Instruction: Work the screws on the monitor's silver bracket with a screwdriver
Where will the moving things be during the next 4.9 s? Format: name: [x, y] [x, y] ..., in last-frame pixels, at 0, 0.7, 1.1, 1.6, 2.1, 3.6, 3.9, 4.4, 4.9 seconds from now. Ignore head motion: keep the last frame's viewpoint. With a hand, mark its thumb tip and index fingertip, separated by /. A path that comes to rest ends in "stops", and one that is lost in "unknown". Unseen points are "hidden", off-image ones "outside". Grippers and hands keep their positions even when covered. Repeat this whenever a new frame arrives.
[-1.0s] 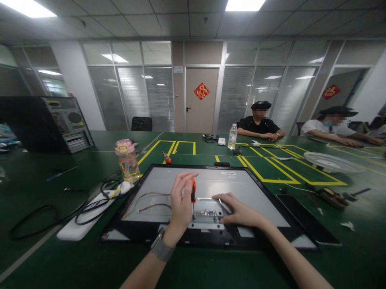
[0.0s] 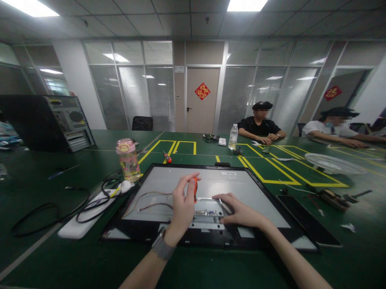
orange and black screwdriver: [195, 195] [192, 194] [189, 190] [202, 192] [206, 196] stops
left hand: [192, 180]/[198, 175] [194, 181]/[199, 176] [191, 184]/[190, 169] [203, 185]/[197, 175] [208, 190]/[203, 178] [203, 185]/[208, 179] stops

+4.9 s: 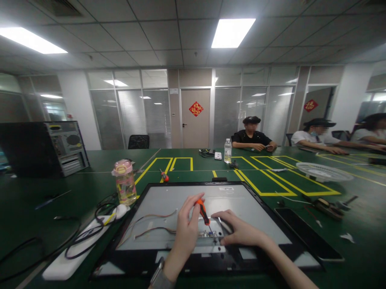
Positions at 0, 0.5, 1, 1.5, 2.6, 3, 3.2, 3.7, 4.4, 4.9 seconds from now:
left hand: [200, 203]/[205, 196] [202, 203]/[205, 198] [200, 203]/[205, 196] [203, 204]/[205, 197] [202, 204]/[206, 196] [200, 203]/[206, 194] [203, 205]/[206, 199] [203, 206]/[202, 205] [201, 202]/[206, 197] [196, 201]/[203, 193]

